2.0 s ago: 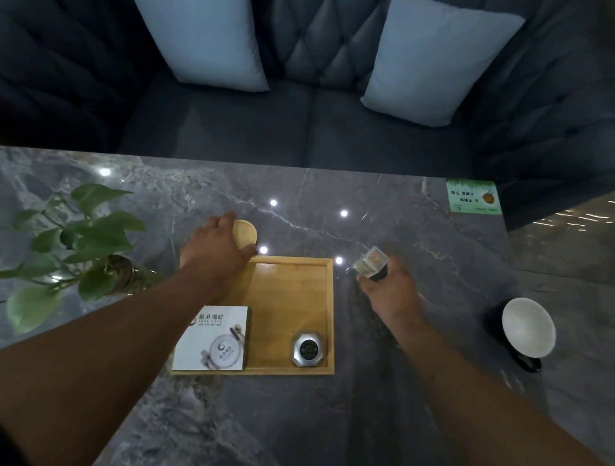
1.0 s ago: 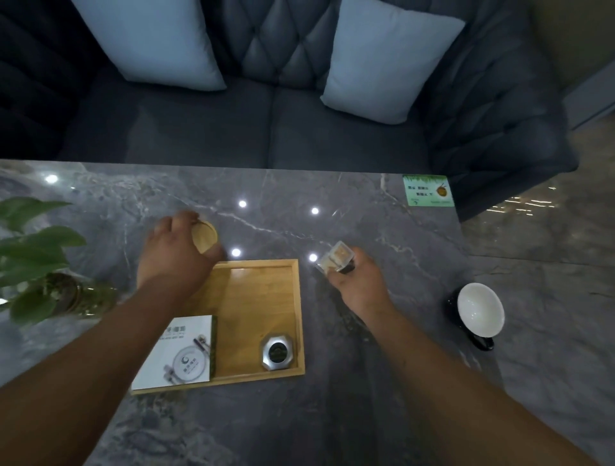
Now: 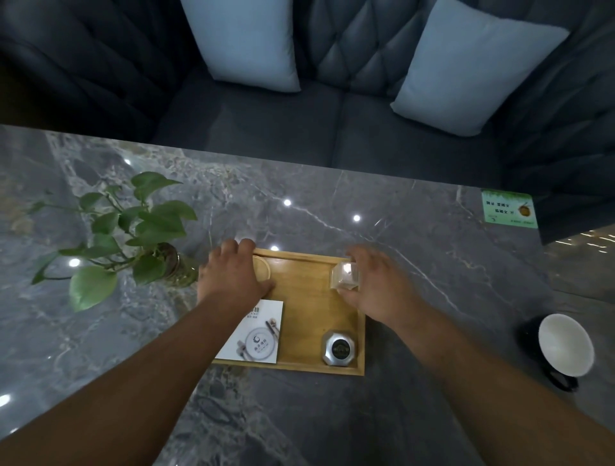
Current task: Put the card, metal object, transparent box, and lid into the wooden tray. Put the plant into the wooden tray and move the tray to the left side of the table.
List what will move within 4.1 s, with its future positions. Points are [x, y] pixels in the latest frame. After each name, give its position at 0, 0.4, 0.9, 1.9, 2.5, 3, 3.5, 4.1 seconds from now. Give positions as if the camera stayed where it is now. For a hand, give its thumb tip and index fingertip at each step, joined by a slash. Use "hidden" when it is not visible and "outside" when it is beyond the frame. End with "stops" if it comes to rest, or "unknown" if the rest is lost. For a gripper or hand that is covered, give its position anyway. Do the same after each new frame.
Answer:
leafy plant in glass vase: [137, 245] [137, 245] [137, 245] [155, 240] [269, 208] [283, 227] [260, 244] [253, 240]
left hand: [275, 281]/[251, 247] [273, 280]/[245, 248] [219, 292]/[219, 289] [181, 345]/[172, 315] stops
right hand: [338, 291]/[345, 254] [344, 281]/[345, 260] [281, 267]/[291, 232] [141, 280]/[154, 257] [238, 256]/[255, 229] [258, 286]/[276, 248] [238, 296]/[245, 277] [233, 294]/[229, 257]

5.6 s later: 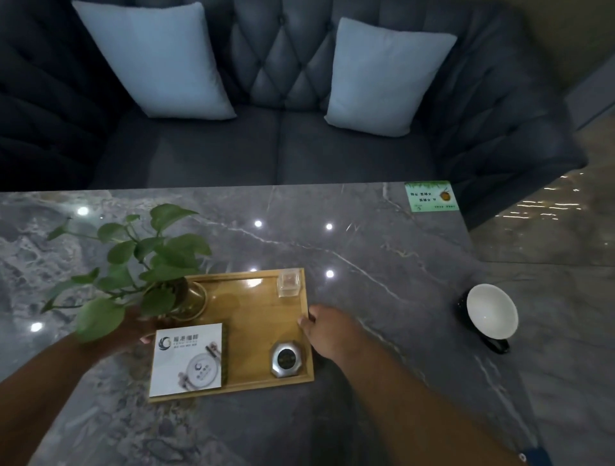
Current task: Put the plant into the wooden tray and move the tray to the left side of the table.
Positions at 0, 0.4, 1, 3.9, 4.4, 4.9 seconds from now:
small transparent box: [289, 282] [292, 283] [283, 285] outside outside outside
leafy plant in glass vase: [149, 274] [153, 274] [172, 267] outside outside outside
rectangular wooden tray: [234, 332] [241, 330] [236, 331] outside outside outside
right hand: [299, 315]/[307, 321] [302, 314]/[308, 320] [304, 311]/[309, 323] outside outside outside

